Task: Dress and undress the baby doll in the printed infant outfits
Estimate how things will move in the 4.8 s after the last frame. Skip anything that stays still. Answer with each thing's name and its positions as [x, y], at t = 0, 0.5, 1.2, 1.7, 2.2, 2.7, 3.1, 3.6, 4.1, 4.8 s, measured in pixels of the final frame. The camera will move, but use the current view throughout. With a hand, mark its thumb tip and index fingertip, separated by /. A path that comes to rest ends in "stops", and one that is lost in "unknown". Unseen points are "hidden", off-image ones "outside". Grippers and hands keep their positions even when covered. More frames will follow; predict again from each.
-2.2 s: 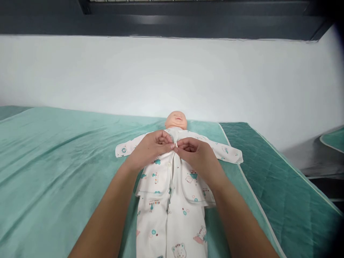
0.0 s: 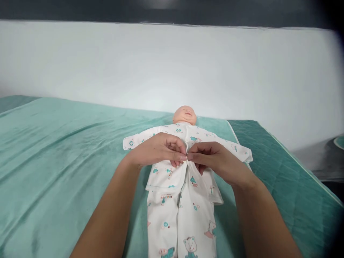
left hand: [189, 159]/[185, 158] [187, 163]/[185, 157] [188, 161]/[185, 157] [184, 160]/[185, 155] [176, 157]/[179, 155] [127, 148]/[126, 135] [121, 149]/[123, 135] [127, 148]/[125, 137] [126, 148]/[122, 135] [126, 148]/[125, 137]
right hand: [187, 154]/[191, 164] [187, 153]/[189, 166] [187, 159]/[186, 160] [186, 162]/[186, 160] [201, 143]/[198, 142] [235, 160]/[238, 148] [240, 164]/[247, 152] [234, 206]/[227, 184] outside outside

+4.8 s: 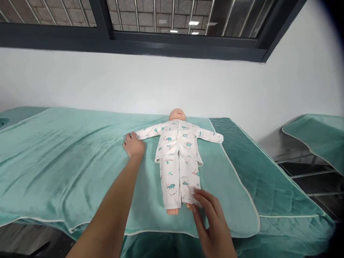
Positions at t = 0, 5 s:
right hand: [194, 212]/[191, 200] [216, 185]/[213, 183]

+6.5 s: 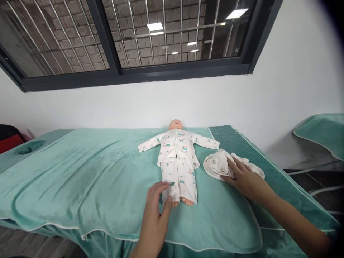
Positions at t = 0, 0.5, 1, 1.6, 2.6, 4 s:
crumpled cream baby garment: [230, 166] [242, 175] stops
left hand: [168, 197]/[169, 186] [172, 134]/[175, 132] [173, 129]/[176, 129] [173, 130]/[176, 130] [173, 130]/[177, 129] [174, 134]/[176, 134]
right hand: [224, 175]/[226, 159] [185, 134]/[187, 125] [180, 130]/[178, 130] [179, 134]/[176, 131] [177, 136]/[175, 132] [182, 137]/[181, 132]

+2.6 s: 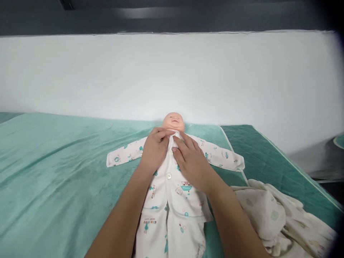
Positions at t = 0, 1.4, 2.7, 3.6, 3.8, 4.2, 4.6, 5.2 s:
white printed button-up baby jacket: [170, 171] [168, 174] stops
left hand: [168, 136]/[176, 133] [168, 149]/[173, 148] [171, 156]/[168, 159] [170, 157]/[166, 162] [169, 157]/[165, 162] [169, 157]/[167, 161] [167, 154]/[169, 155] [170, 158]/[171, 154]
right hand: [175, 149]/[171, 139] [184, 156]/[182, 143] [177, 160]/[173, 158] [177, 157]/[175, 160] [177, 158]/[174, 159] [176, 158]/[174, 159] [177, 158]/[174, 159] [177, 163]/[170, 158]

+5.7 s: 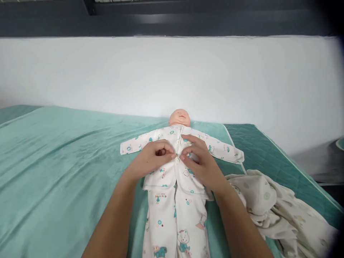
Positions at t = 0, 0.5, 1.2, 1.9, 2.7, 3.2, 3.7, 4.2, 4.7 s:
white printed button-up baby jacket: [177, 156] [177, 156] [178, 157] [177, 157] [177, 157] [208, 152] [203, 149] [209, 152] [210, 168]
left hand: [178, 154]/[174, 158] [178, 158]/[174, 161] [178, 161]/[173, 165] [177, 165]/[173, 163] [175, 153]/[170, 152] [135, 137]/[128, 132] [157, 139]/[155, 140] [143, 138]/[145, 134] [153, 142]/[161, 131]
right hand: [183, 156]/[183, 159] [181, 164]/[180, 164] [181, 160]/[180, 162] [181, 162]/[177, 165] [180, 159]/[182, 162] [223, 142]/[222, 143] [209, 140]/[210, 140] [227, 152]/[230, 150] [197, 133]/[191, 128]

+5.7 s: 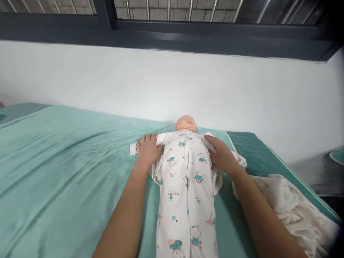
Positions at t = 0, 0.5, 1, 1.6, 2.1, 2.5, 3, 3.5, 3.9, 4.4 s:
white printed button-up baby jacket: [215, 168] [156, 168] [157, 169] [165, 165] [163, 167] [161, 168] [158, 169] [210, 143] [213, 158] [211, 162]
baby doll in printed onesie: [187, 183] [185, 183] [187, 183] [202, 185] [197, 186] [192, 183] [191, 181] [191, 181] [188, 180] [182, 178]
left hand: [160, 144]/[157, 133] [155, 138]/[156, 137] [155, 140]/[157, 135] [150, 145]/[158, 139] [154, 144]/[158, 132] [159, 144]/[161, 136] [158, 144]/[159, 136] [181, 139]/[188, 134] [213, 148]/[212, 145] [209, 145]/[209, 143]
right hand: [209, 149]/[204, 137] [163, 142]/[159, 141] [162, 143]/[161, 141] [178, 135]/[175, 131] [167, 141]/[165, 137] [187, 131]/[185, 128] [218, 148]/[215, 141] [216, 144]/[215, 141] [216, 144]/[215, 142] [222, 145]/[220, 143]

